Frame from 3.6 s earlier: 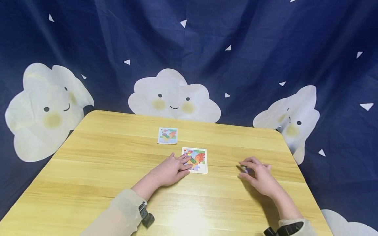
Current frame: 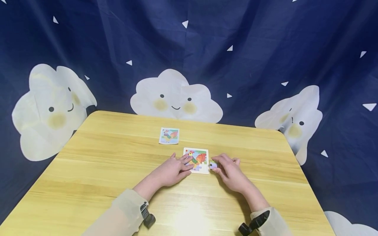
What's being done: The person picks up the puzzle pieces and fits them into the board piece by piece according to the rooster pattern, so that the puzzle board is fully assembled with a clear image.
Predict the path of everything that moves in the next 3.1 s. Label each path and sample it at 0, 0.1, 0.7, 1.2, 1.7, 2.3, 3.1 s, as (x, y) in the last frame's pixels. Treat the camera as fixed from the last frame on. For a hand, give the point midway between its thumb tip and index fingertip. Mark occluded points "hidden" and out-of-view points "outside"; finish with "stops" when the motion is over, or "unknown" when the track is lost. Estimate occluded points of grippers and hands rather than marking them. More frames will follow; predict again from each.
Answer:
small lavender-blue puzzle piece: (213, 165) (211, 165) (204, 166) (203, 167) stops
right hand: (211, 165) (209, 165) (202, 167) stops

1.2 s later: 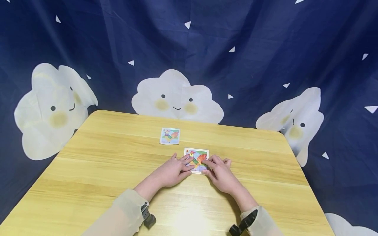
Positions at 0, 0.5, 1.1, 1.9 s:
left hand: (192, 171) (192, 171) (197, 171) (200, 170)

